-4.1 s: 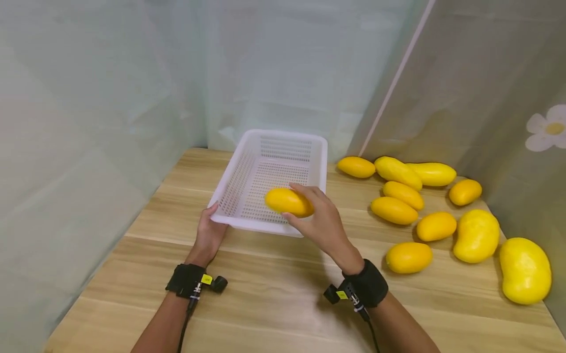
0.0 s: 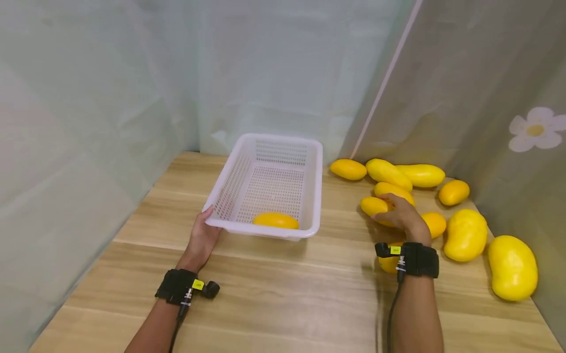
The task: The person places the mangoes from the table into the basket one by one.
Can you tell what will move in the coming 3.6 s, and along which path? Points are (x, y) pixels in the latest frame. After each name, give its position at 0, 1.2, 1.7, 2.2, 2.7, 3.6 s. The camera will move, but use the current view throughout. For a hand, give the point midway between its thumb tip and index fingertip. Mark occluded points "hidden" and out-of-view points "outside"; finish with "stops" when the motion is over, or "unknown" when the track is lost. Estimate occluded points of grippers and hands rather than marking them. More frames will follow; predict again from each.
small orange-yellow mango: (380, 209) (381, 186) (386, 180) (381, 173) (359, 170) (323, 176)
right hand: (367, 206) (371, 180) (377, 176) (372, 168) (350, 166) (312, 172)

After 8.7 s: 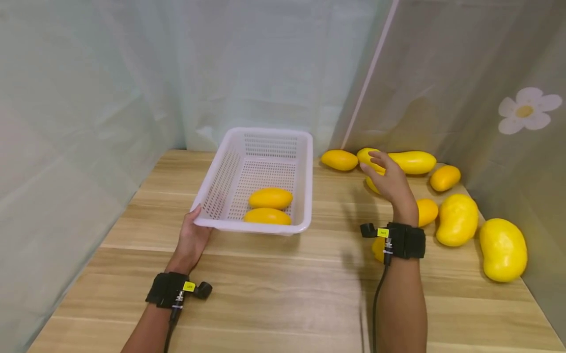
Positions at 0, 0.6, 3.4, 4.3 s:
small orange-yellow mango: (376, 185) (376, 185) (374, 182) (368, 168)
right hand: (357, 158) (362, 165) (362, 178) (358, 167)

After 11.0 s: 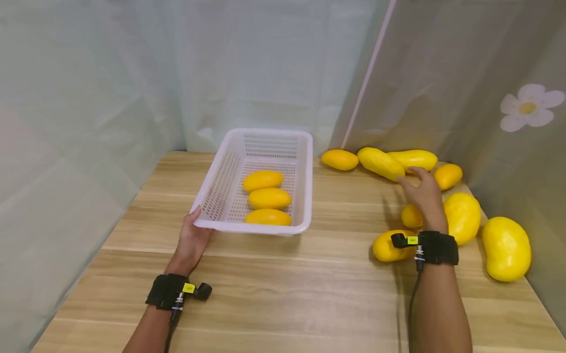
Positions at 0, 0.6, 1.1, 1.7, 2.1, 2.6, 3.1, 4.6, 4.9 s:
small orange-yellow mango: (416, 216) (419, 213) (417, 211) (415, 208) (414, 207) (416, 201) (415, 195) (407, 188) (404, 187)
right hand: (397, 171) (423, 189) (408, 199) (401, 197) (403, 197) (406, 191) (405, 184) (397, 181) (395, 180)

